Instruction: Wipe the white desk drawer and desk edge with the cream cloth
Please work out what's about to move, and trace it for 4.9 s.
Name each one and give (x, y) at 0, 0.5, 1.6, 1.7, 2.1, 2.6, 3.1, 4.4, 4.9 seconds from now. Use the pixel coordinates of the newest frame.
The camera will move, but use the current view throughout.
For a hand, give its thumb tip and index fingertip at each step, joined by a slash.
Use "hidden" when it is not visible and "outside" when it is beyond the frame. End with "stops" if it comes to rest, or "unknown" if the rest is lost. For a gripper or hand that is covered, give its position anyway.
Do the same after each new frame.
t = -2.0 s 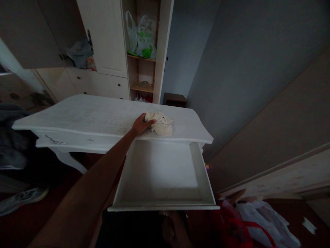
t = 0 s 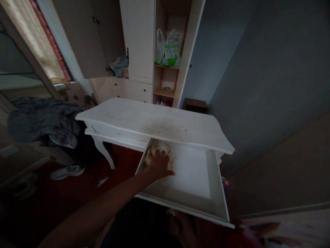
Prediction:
cream cloth: (159, 157) (162, 156) (193, 160) (192, 160) (192, 160) (192, 178) (193, 183) (156, 172) (157, 172)
left hand: (173, 171)/(170, 156) (172, 154)/(166, 143) (204, 164)/(207, 155) (202, 164)/(207, 156) (200, 165)/(206, 160) (199, 199)/(207, 195) (203, 206)/(209, 207) (166, 162)/(166, 154) (166, 152)/(164, 145)

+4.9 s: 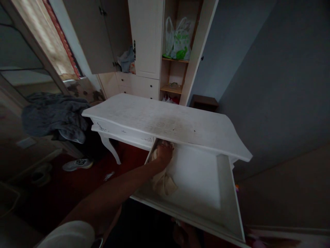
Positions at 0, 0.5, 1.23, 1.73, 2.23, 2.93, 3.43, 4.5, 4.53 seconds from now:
cream cloth: (162, 174) (165, 177) (168, 187) (167, 191) (163, 173) (159, 182) (181, 186) (214, 193) (214, 192)
left hand: (172, 153)/(170, 145) (172, 153)/(168, 145) (172, 164)/(167, 160) (169, 175)/(160, 174) (157, 163)/(161, 147) (151, 180)/(156, 169) (185, 204)/(193, 191) (226, 175)/(235, 171) (226, 173)/(234, 170)
right hand: (181, 218)/(171, 222) (181, 219)/(171, 223) (180, 219)/(173, 222) (180, 218)/(176, 220) (180, 219)/(174, 222) (182, 219)/(174, 221) (180, 218)/(176, 219) (175, 213)/(171, 215) (175, 211)/(171, 213)

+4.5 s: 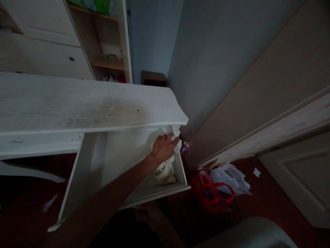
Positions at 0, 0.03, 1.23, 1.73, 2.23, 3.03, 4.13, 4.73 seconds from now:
cream cloth: (166, 163) (166, 163) (151, 156) (148, 160) (142, 157) (139, 156) stops
left hand: (172, 144)/(178, 138) (172, 143)/(178, 137) (157, 141)/(151, 136) (157, 155)/(156, 146) (145, 140)/(146, 134) (164, 175)/(174, 177) (167, 181)/(174, 181) (170, 182)/(176, 182)
right hand: (135, 201)/(133, 204) (135, 199)/(132, 202) (138, 205)/(135, 205) (137, 205)/(137, 209) stops

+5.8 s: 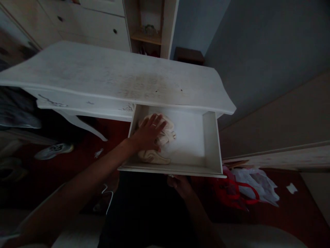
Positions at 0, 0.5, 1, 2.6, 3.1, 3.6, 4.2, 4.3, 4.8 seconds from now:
cream cloth: (157, 138) (152, 139) (156, 135) hidden (192, 122) (199, 129) (197, 143) (195, 144) (198, 137)
left hand: (159, 145)/(164, 123) (154, 149)/(159, 127) (164, 124)/(159, 110) unknown

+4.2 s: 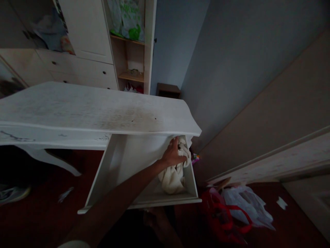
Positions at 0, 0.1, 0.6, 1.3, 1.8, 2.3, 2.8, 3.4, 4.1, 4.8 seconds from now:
cream cloth: (175, 167) (174, 169) (175, 162) (175, 178) (170, 184) (125, 190) (117, 181) (121, 159) (135, 170) (148, 149)
left hand: (185, 159)/(180, 138) (184, 161)/(182, 141) (176, 148)/(180, 138) (179, 173)/(196, 170) (181, 197)/(192, 204) (127, 199)/(142, 197) (104, 178)/(120, 170) (118, 149)/(122, 137) (138, 170)/(140, 152) (157, 147)/(158, 140)

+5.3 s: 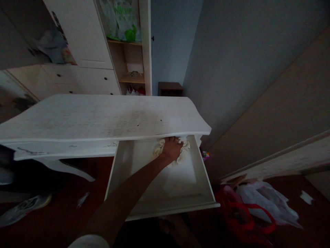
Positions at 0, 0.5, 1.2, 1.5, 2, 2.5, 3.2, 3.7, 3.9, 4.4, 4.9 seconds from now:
cream cloth: (171, 150) (175, 167) (171, 173) (170, 171) (171, 172) (156, 167) (143, 177) (148, 124) (144, 110) (152, 118) (150, 117)
left hand: (181, 151)/(182, 144) (185, 185)/(186, 161) (200, 193)/(190, 165) (202, 189)/(193, 163) (202, 190)/(196, 162) (175, 172)/(181, 164) (149, 175)/(153, 160) (137, 130)/(144, 107) (144, 115)/(148, 98) (147, 119)/(140, 103) (109, 125)/(112, 123)
right hand: (164, 214)/(162, 221) (164, 214)/(160, 215) (165, 213)/(160, 215) (164, 214)/(161, 216) (164, 215)/(161, 218) (165, 213)/(160, 218) (165, 213)/(159, 215) (165, 213)/(159, 214) (165, 212)/(159, 216) (166, 213)/(158, 214) (164, 213)/(157, 218)

